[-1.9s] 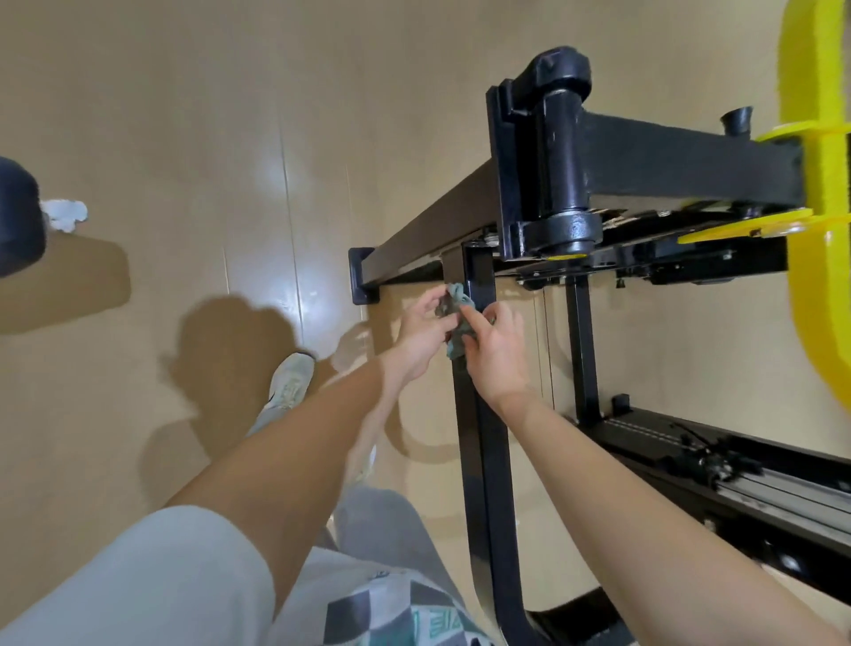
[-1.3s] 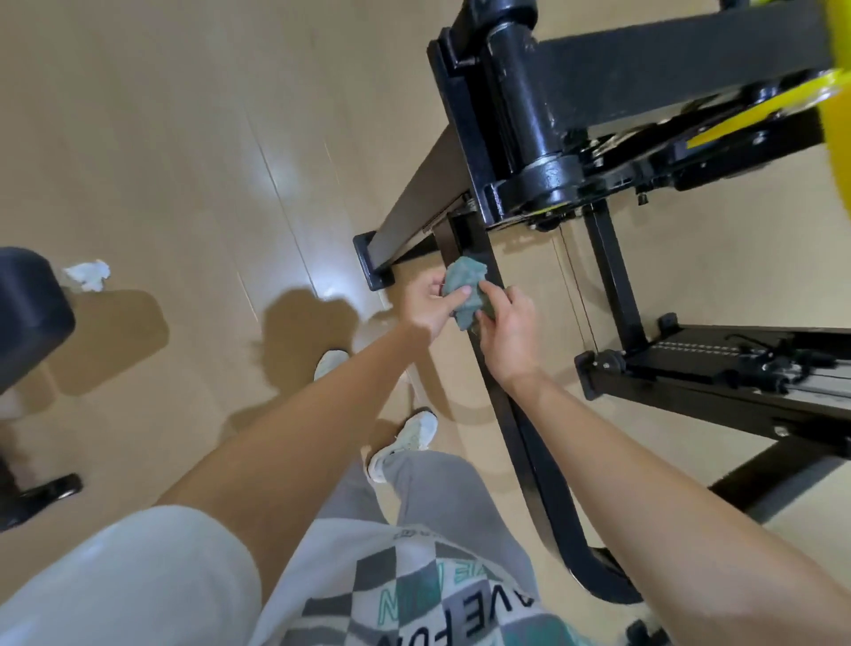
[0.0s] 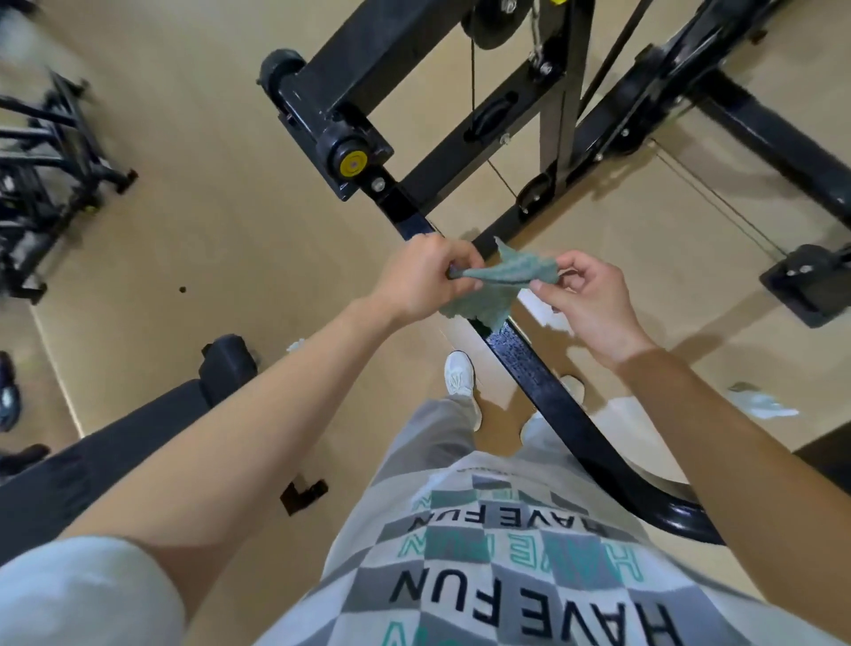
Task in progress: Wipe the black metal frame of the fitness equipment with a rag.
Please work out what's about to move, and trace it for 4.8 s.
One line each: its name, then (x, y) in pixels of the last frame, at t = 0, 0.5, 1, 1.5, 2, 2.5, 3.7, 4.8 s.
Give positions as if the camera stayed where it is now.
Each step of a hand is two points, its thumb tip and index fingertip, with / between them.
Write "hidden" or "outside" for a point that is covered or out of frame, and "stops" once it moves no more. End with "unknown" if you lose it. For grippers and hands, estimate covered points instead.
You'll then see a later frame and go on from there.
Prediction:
green cleaning rag: (497, 280) (539, 355) (524, 361) (485, 310) (429, 237) (424, 235) (615, 465) (823, 495)
left hand: (477, 282)/(476, 273) (507, 345)/(498, 341) (520, 348)/(536, 343) (479, 298)/(493, 298) (417, 226)/(435, 227) (407, 224)/(427, 223) (600, 456)/(590, 429) (796, 522)/(775, 492)
right hand: (533, 290)/(537, 274) (577, 363)/(578, 405) (530, 367)/(528, 366) (489, 316)/(495, 300) (441, 253)/(447, 241) (435, 250)/(445, 238) (639, 499)/(656, 476) outside

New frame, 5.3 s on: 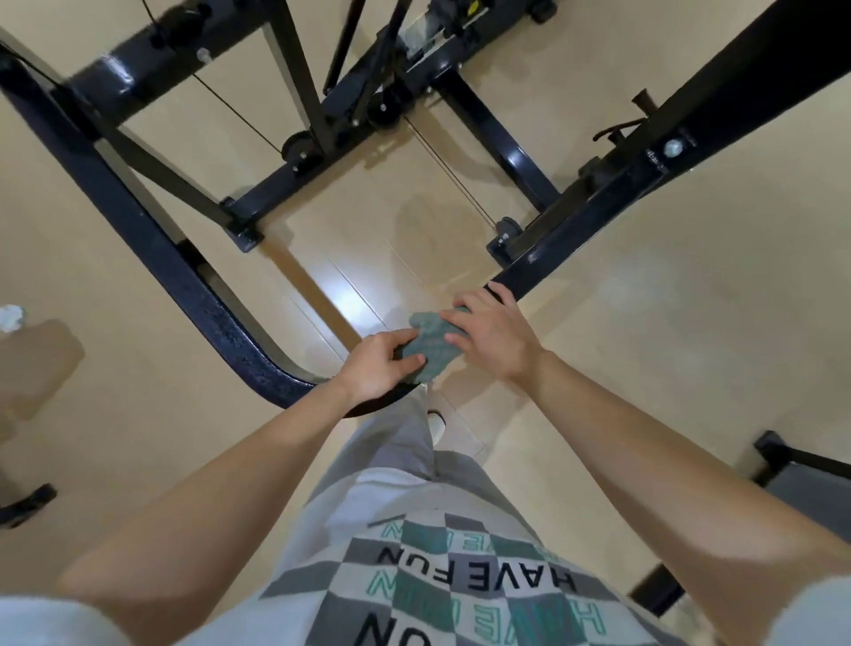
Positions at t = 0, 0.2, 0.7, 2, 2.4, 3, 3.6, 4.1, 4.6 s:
green cleaning rag: (432, 344) (470, 316) (552, 240) (616, 262) (622, 324) (565, 286) (590, 239) stops
left hand: (424, 357)/(429, 345) (452, 333)/(457, 310) (536, 257)/(531, 248) (597, 222)/(598, 216) (613, 320)/(616, 310) (529, 285)/(510, 255) (527, 283)/(502, 255) stops
right hand: (449, 333)/(445, 314) (498, 292)/(492, 273) (577, 224)/(576, 215) (640, 274)/(642, 266) (634, 283)/(606, 306) (567, 287)/(562, 278) (634, 231)/(595, 222) (637, 211)/(600, 210) (635, 210)/(598, 214)

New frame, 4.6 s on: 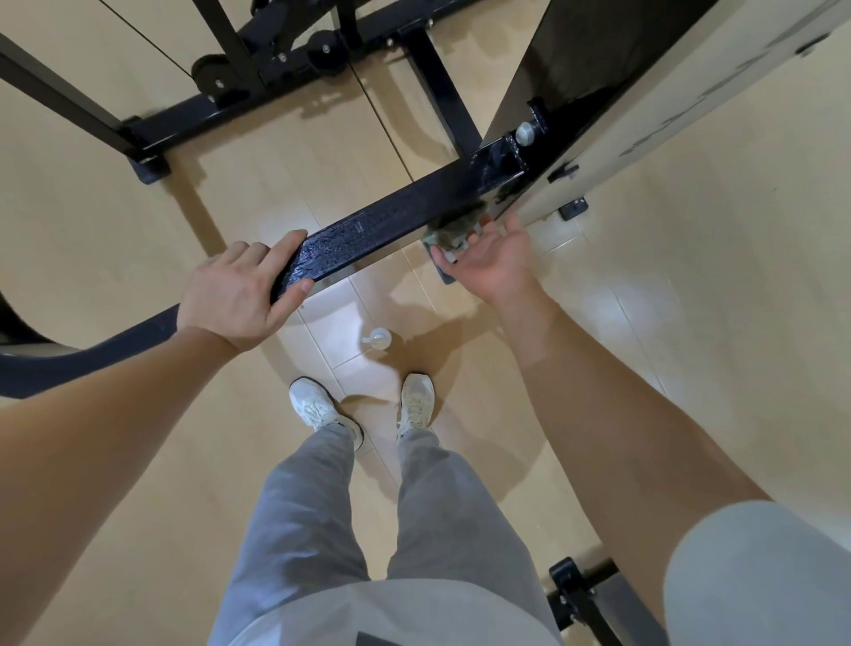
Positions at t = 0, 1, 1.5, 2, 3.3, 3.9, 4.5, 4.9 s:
green cleaning rag: (455, 234) (280, 323) (200, 363) (203, 363) (34, 392) outside outside outside
left hand: (305, 273)/(291, 231) (110, 363)/(109, 328) (98, 373)/(103, 331) (62, 396)/(93, 341) outside outside outside outside
right hand: (503, 209)/(466, 206) (324, 300)/(295, 298) (244, 341)/(221, 338) (262, 339)/(222, 335) (99, 412)/(72, 375) (32, 395)/(23, 351) outside outside

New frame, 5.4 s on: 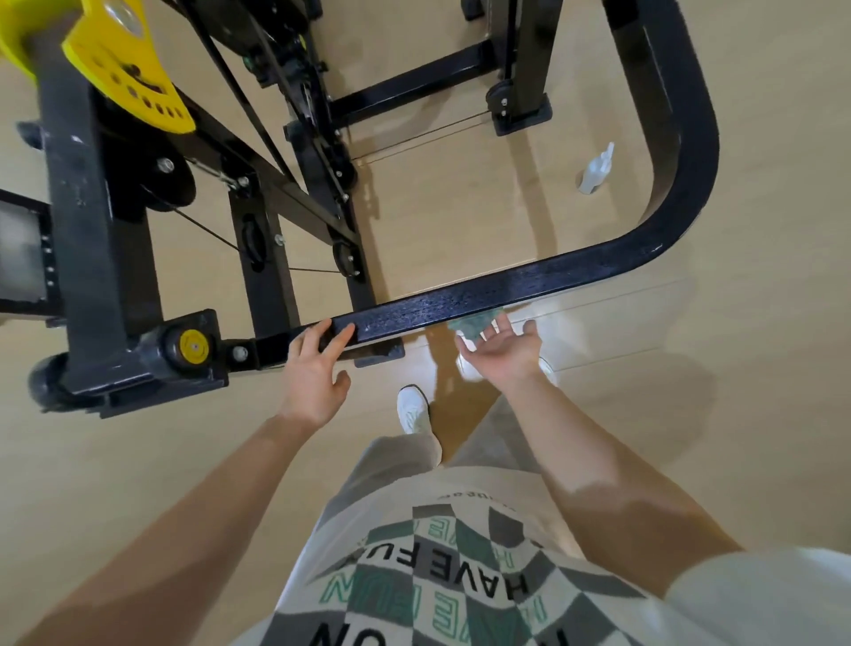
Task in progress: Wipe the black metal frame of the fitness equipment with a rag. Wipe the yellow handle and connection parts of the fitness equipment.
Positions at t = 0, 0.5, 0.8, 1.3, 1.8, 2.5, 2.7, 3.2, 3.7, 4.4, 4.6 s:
green cleaning rag: (473, 324) (414, 342) (395, 345) (376, 351) (301, 386) (151, 447) (64, 454) (70, 369) (103, 313) (89, 153) (85, 145)
left hand: (338, 377)/(344, 331) (328, 385)/(341, 338) (314, 391)/(329, 345) (297, 400)/(294, 350) (288, 420)/(269, 386) (114, 460)/(85, 435) (9, 461)/outside (75, 406)/(72, 362) (87, 316)/(71, 264) (71, 147)/(52, 109) (76, 148)/(57, 112)
right hand: (524, 320)/(489, 307) (472, 345)/(431, 329) (446, 349)/(409, 335) (384, 350)/(380, 343) (303, 382)/(301, 377) (211, 420)/(196, 422) (135, 399)/(101, 411) (105, 392)/(95, 351) (100, 322)/(91, 267) (85, 155)/(86, 114) (82, 157)/(101, 133)

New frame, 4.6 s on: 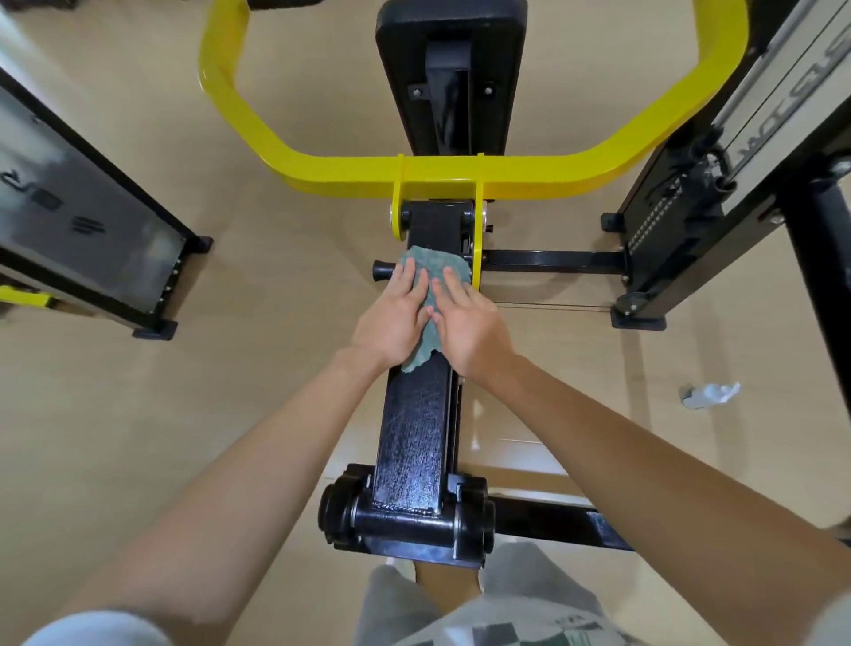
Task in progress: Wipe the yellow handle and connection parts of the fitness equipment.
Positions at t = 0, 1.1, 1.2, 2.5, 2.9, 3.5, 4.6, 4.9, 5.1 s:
green cleaning rag: (431, 301) (422, 250) (421, 264) (407, 372) (408, 315) (392, 409) (424, 390) (436, 338) (445, 318)
left hand: (429, 303)/(418, 269) (420, 256)/(426, 216) (418, 274)/(427, 233) (404, 385)/(401, 337) (400, 326)/(401, 297) (381, 435)/(388, 398) (410, 385)/(410, 358) (423, 336)/(420, 309) (438, 312)/(434, 285)
right hand: (435, 314)/(440, 293) (425, 271)/(439, 236) (421, 286)/(440, 254) (397, 408)/(421, 354) (399, 341)/(408, 298) (392, 449)/(400, 402) (428, 418)/(440, 373) (438, 360)/(448, 320) (450, 337)/(458, 304)

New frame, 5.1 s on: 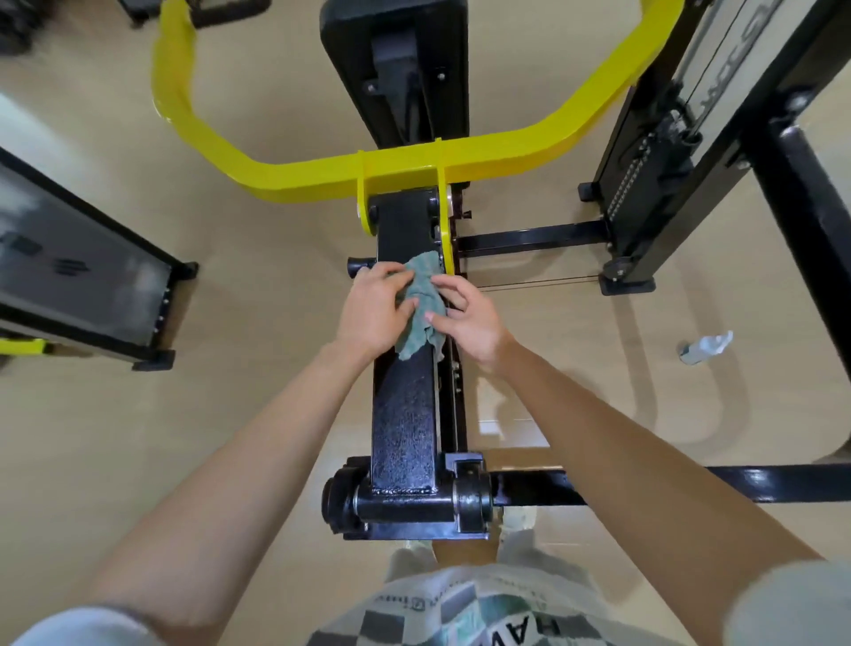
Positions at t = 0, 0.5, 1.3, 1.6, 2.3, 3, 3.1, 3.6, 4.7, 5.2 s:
green cleaning rag: (422, 304) (429, 367) (434, 421) (437, 466) (447, 515) (363, 544) (374, 548) (464, 564) (366, 603) outside
left hand: (414, 299)/(407, 273) (424, 365)/(427, 335) (422, 422)/(425, 411) (420, 482)/(421, 472) (428, 548)/(425, 535) (345, 545)/(342, 536) (357, 546)/(355, 534) (442, 568)/(450, 557) (359, 615)/(359, 577) outside
right hand: (428, 321)/(432, 288) (437, 386)/(438, 347) (441, 425)/(442, 423) (450, 467)/(453, 471) (457, 560)/(453, 554) (367, 580)/(385, 542) (376, 582)/(395, 543) (475, 591)/(482, 570) (372, 619)/(369, 615) outside

